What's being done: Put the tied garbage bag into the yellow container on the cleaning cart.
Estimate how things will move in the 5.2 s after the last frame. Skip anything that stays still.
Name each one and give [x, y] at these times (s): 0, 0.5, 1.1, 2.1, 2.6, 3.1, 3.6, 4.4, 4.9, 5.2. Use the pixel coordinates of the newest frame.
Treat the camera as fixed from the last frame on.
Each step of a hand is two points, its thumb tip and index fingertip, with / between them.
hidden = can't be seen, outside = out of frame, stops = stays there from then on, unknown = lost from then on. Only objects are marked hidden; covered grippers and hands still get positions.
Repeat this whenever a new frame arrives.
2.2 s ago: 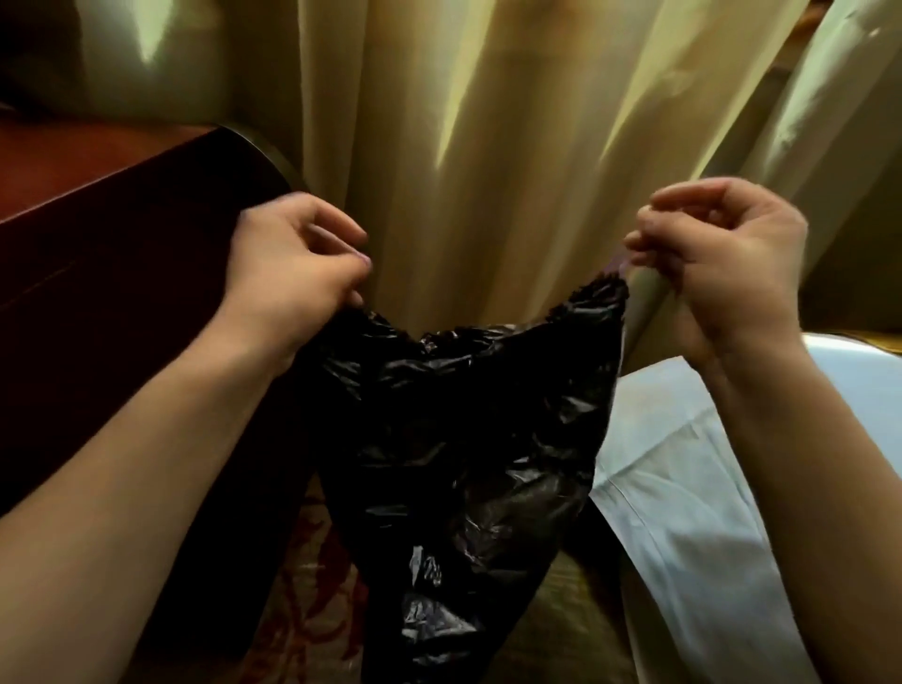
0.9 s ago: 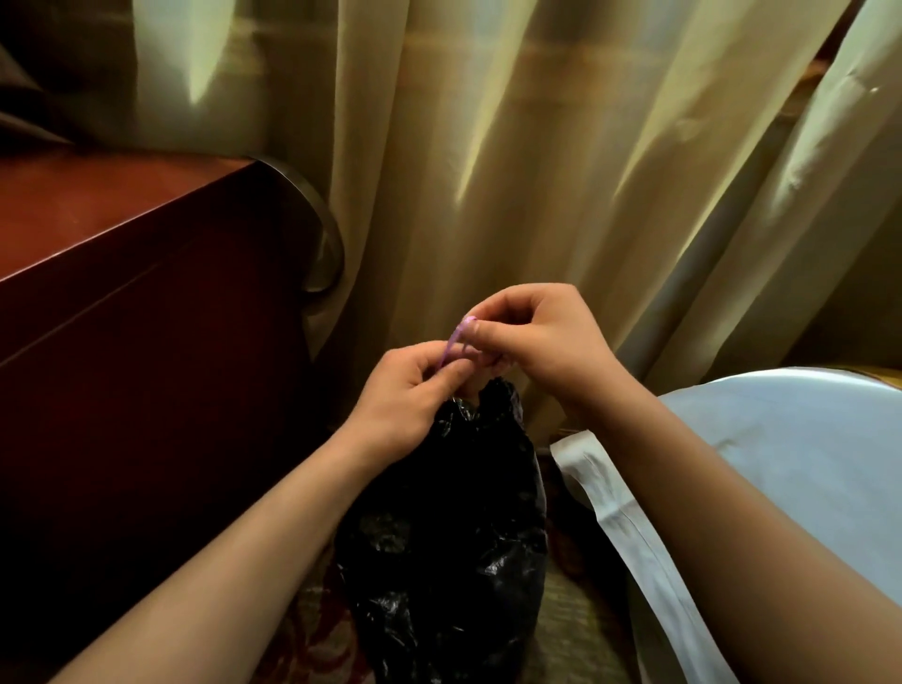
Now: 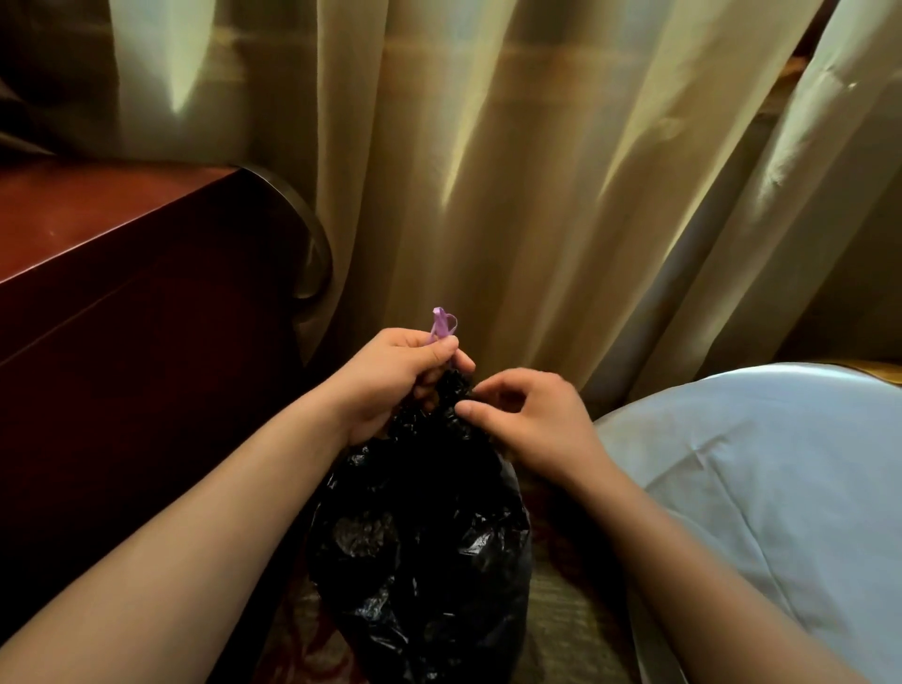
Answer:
black garbage bag with purple drawstring: [423, 543] [428, 548] [442, 554] [437, 548] [443, 554] [434, 567] [439, 577] [440, 581] [441, 559] [443, 521]
left hand: [454, 339]/[472, 371] [431, 331]/[449, 356] [440, 356]/[450, 373] [458, 408]/[465, 401] [457, 392]/[452, 397] [377, 488]/[375, 490] [429, 553]/[415, 462] [409, 503]/[407, 501] [457, 455]/[455, 434] [457, 401]/[448, 396]
right hand: [456, 407]/[468, 400] [469, 437]/[475, 436] [458, 389]/[456, 394] [472, 436]/[466, 426] [472, 386]/[464, 383] [539, 439]/[533, 446] [465, 497]/[472, 438] [471, 507]/[488, 510] [456, 463]/[480, 470] [463, 411]/[486, 429]

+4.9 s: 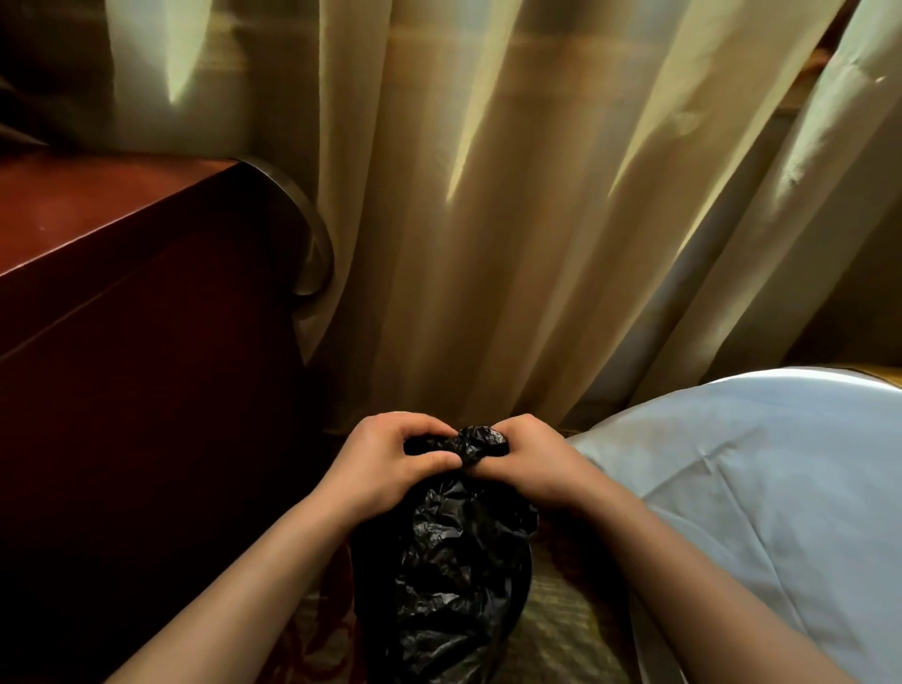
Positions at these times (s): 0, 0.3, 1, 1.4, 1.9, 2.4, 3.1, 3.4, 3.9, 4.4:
black garbage bag with purple drawstring: [444, 564] [451, 518] hidden hidden hidden hidden hidden hidden hidden hidden
left hand: [461, 458]/[459, 436] [462, 403]/[453, 397] unknown
right hand: [460, 465]/[484, 473] [469, 414]/[491, 431] unknown

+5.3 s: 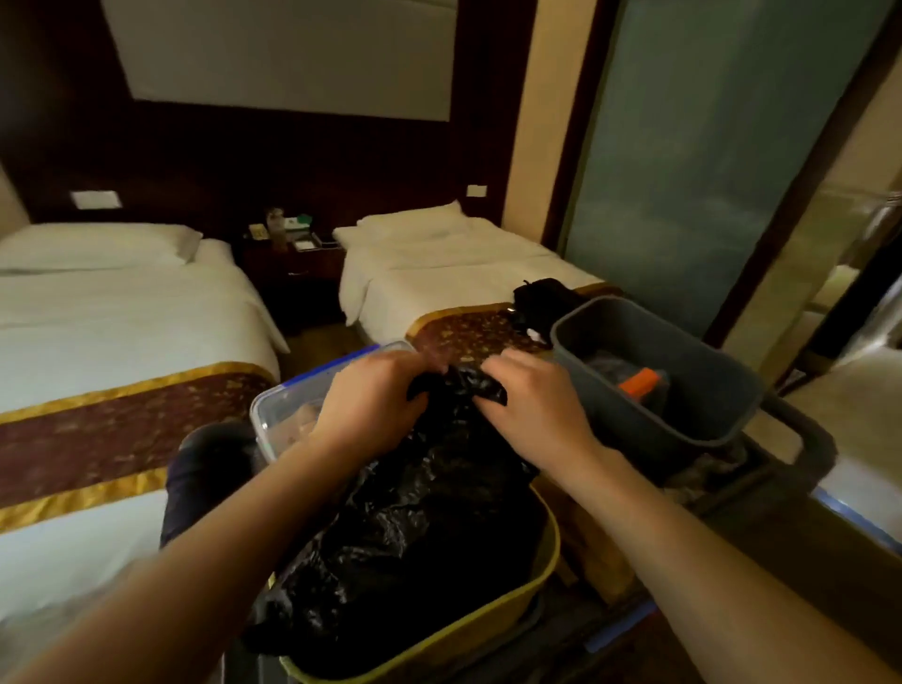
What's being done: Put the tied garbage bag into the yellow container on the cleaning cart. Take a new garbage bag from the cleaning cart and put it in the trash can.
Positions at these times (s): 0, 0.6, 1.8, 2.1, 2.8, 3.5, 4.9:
black garbage bag with purple drawstring: [416, 529] [399, 540] [406, 556] [411, 536] stops
empty black garbage bag: hidden [556, 440] [556, 440] [556, 440] [539, 442] [534, 403] hidden
left hand: [423, 393]/[444, 378] [339, 549]/[362, 481] [393, 596]/[396, 531] [407, 576]/[367, 503] stops
right hand: [474, 395]/[487, 393] [457, 508]/[423, 447] [452, 546]/[429, 505] [451, 568]/[435, 504] [517, 438]/[522, 387] [524, 377]/[526, 363] outside

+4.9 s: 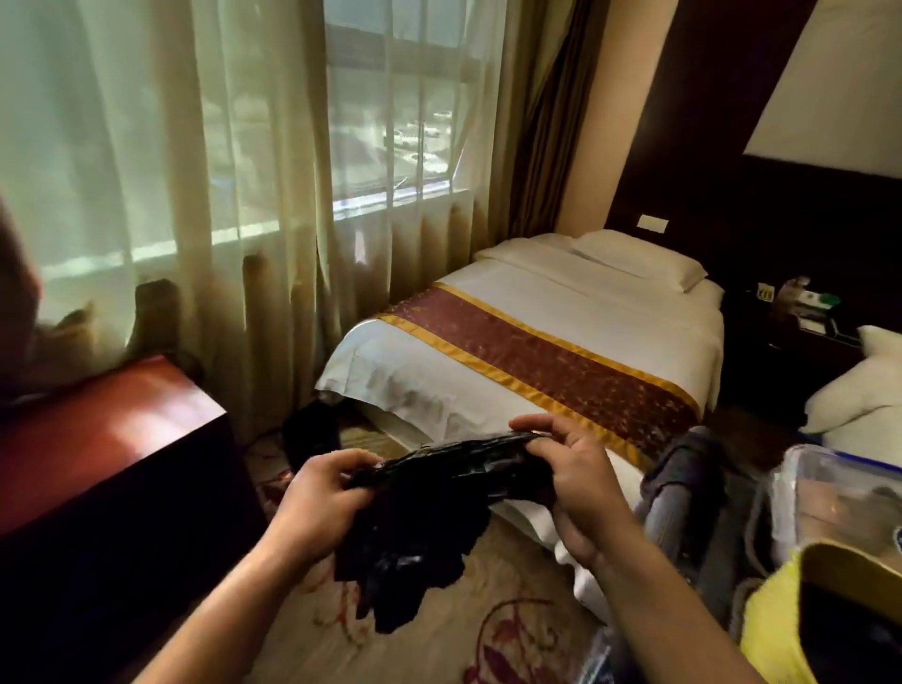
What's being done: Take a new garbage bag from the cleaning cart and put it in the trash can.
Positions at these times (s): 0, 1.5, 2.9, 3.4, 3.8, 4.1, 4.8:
empty black garbage bag: [423, 515] [347, 313] [330, 271] [339, 296] [309, 316] [296, 327] [310, 394]
left hand: [387, 491]/[394, 478] [287, 320]/[292, 312] [279, 287]/[254, 272] [296, 323]/[291, 304] [279, 352]/[260, 342] [271, 360]/[247, 345] [288, 421]/[267, 407]
right hand: [526, 442]/[506, 426] [381, 289]/[376, 279] [353, 248]/[350, 244] [367, 290]/[367, 284] [345, 308]/[342, 304] [337, 323]/[333, 319] [334, 393]/[330, 385]

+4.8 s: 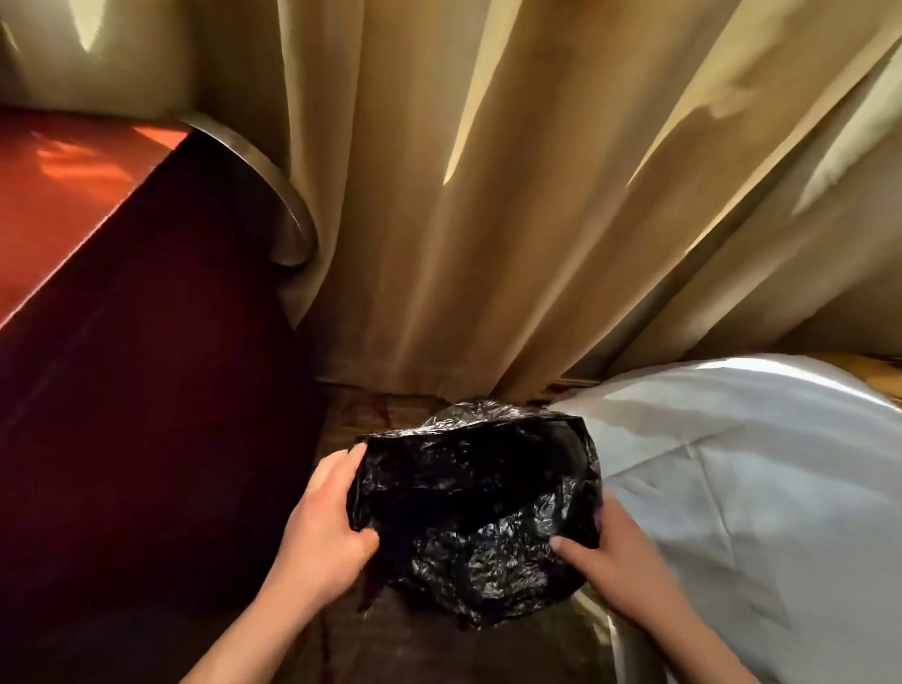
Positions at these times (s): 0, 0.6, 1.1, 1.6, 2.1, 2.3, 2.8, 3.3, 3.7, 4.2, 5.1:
empty black garbage bag: [476, 515] [467, 533] [452, 539] [445, 533] [449, 540] [453, 537] [458, 540] [459, 525] [462, 533] [453, 527] [453, 527]
left hand: [367, 535]/[363, 445] [388, 520]/[378, 443] [386, 520]/[376, 449] [412, 549]/[409, 526] [413, 587]/[386, 534] [401, 543]/[386, 514] [419, 506]/[394, 459] [418, 463]/[404, 441] [422, 490]/[391, 447] [436, 636]/[414, 555] [439, 533]/[418, 506]
right hand: [549, 544]/[562, 501] [466, 482]/[455, 467] [445, 538]/[443, 532] [456, 607]/[470, 588] [535, 575]/[524, 566] [535, 555]/[523, 546] [548, 506]/[536, 483] [511, 435]/[521, 456] [506, 477]/[508, 456] [531, 547]/[523, 540] [531, 553]/[529, 548]

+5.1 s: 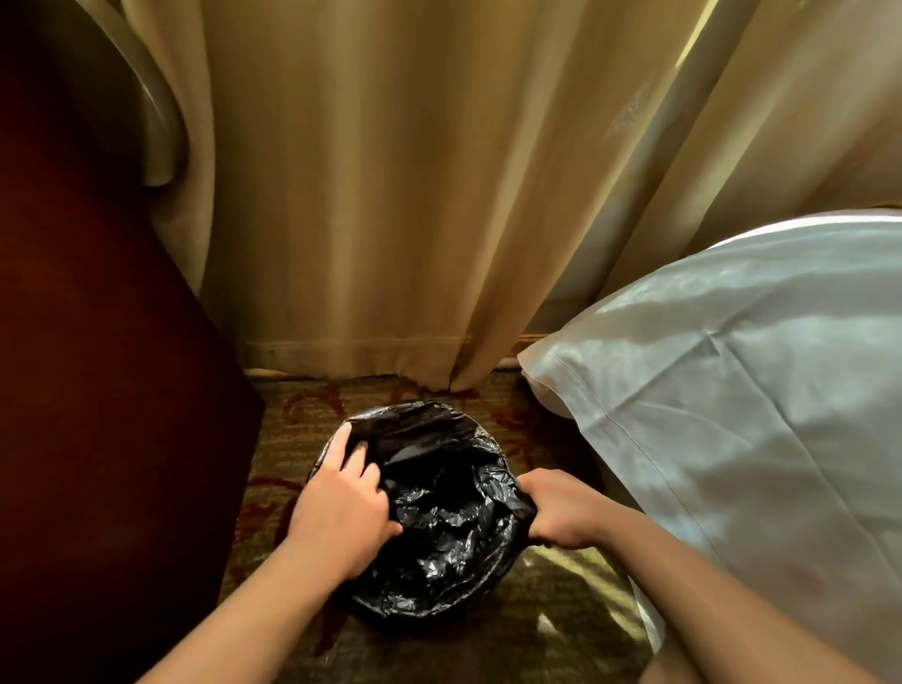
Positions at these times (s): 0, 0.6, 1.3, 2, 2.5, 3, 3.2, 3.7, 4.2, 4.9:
left hand: [410, 519]/[380, 492] [409, 533]/[396, 477] [396, 544]/[389, 461] [398, 536]/[393, 459] [397, 536]/[393, 459] [398, 534]/[391, 457] [396, 533]/[390, 459] [397, 531]/[392, 462] [397, 534]/[394, 463] [397, 535]/[387, 458]
right hand: [537, 529]/[534, 522] [549, 534]/[555, 525] [555, 575]/[529, 527] [514, 531]/[511, 510] [508, 519]/[502, 524] [532, 538]/[502, 508] [517, 536]/[502, 516] [507, 507]/[517, 512] [502, 522]/[496, 515] [518, 533]/[523, 518]

